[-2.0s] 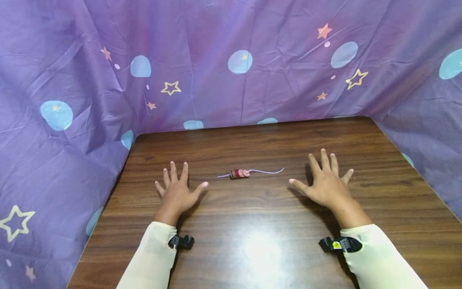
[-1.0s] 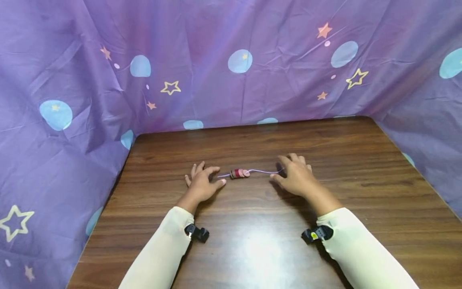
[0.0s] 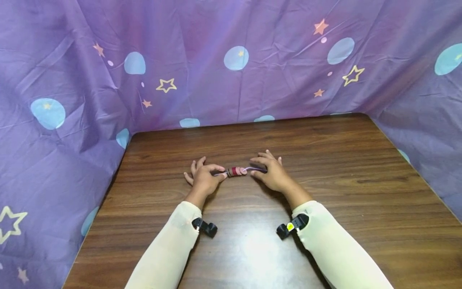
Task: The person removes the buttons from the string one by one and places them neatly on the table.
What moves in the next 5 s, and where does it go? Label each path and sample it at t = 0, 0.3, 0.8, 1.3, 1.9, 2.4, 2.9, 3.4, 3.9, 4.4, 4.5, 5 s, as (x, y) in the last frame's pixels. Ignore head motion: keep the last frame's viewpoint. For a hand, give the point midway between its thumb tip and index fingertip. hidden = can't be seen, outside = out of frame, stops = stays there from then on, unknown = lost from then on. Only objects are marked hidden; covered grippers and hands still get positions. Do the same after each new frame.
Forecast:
purple string with buttons: (238, 171) (238, 171) (238, 171) (237, 170) (241, 167) (245, 167) (244, 167) (249, 169) (251, 170) (252, 171) (253, 171) (257, 171)
left hand: (232, 173) (233, 173) (233, 174) (232, 172) (235, 168) (238, 168) (240, 168) (244, 170) (246, 173) (245, 176) (245, 174) (241, 172)
right hand: (257, 165) (254, 167) (255, 170) (256, 169) (259, 163) (262, 161) (254, 165) (248, 170) (249, 171) (251, 171) stops

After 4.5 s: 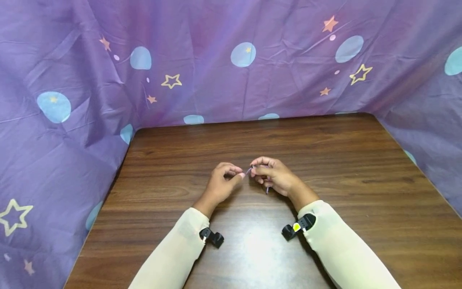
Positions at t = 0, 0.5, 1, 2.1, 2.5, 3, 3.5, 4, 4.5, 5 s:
purple string with buttons: (258, 169) (262, 170) (265, 171) (265, 172) (265, 172) (264, 171) (265, 171) (268, 170) stops
brown button: hidden hidden (254, 170) (250, 172) (250, 173) (249, 173) (249, 173) (247, 172) (243, 170) (236, 167)
right hand: (258, 168) (258, 168) (259, 171) (258, 173) (258, 173) (259, 171) (262, 172) (266, 169) (270, 166) (271, 166)

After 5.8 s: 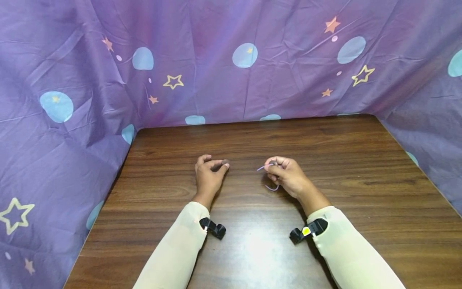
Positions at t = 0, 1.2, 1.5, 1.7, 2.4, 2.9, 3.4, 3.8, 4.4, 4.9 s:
left hand: (232, 163) (231, 163) (231, 163) (230, 163) (228, 162) (227, 161) (226, 159) (226, 158) (227, 157) (243, 159)
right hand: (271, 167) (271, 166) (275, 166) (275, 166) (281, 163) (279, 162) (279, 159) (280, 161) stops

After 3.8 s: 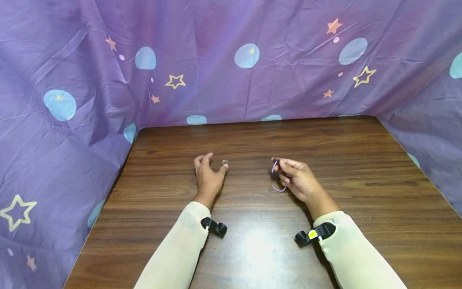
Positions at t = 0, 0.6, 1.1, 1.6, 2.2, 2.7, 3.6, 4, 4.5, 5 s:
brown button: hidden hidden hidden (269, 163) (263, 167) (261, 169) (258, 169) (256, 169) (252, 166) (247, 161)
left hand: (227, 158) (228, 157) (244, 159) (258, 165) (264, 168) (265, 170) (264, 169) (262, 168) (258, 166) (253, 161)
right hand: (281, 161) (281, 161) (279, 163) (277, 163) (271, 166) (269, 168) (269, 171) (271, 170) (275, 167) (277, 166)

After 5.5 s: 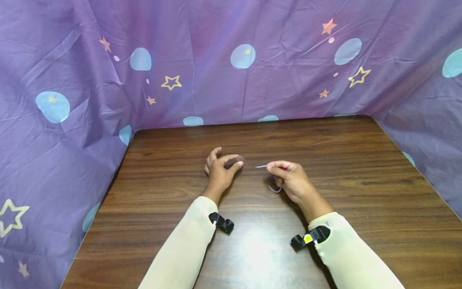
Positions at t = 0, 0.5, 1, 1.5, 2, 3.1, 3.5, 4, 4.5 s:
left hand: (246, 160) (249, 159) (250, 160) (250, 161) (250, 161) (250, 161) (248, 160) (247, 158) (262, 161)

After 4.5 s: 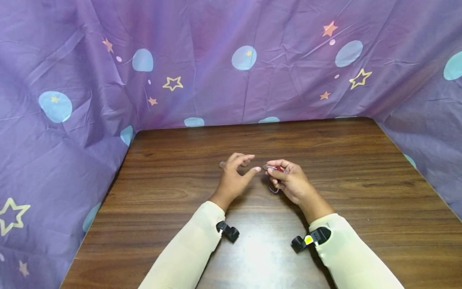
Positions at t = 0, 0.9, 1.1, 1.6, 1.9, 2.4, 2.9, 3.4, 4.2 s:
brown button: (266, 167) (263, 170) (264, 170) (263, 170) (262, 170) (261, 169) (256, 165) (256, 163) (259, 160)
left hand: (263, 162) (269, 169) (269, 170) (269, 171) (268, 171) (267, 169) (263, 166) (262, 164) (266, 160)
right hand: (274, 167) (272, 169) (272, 169) (271, 169) (272, 169) (274, 169) (278, 167) (282, 165) (285, 163)

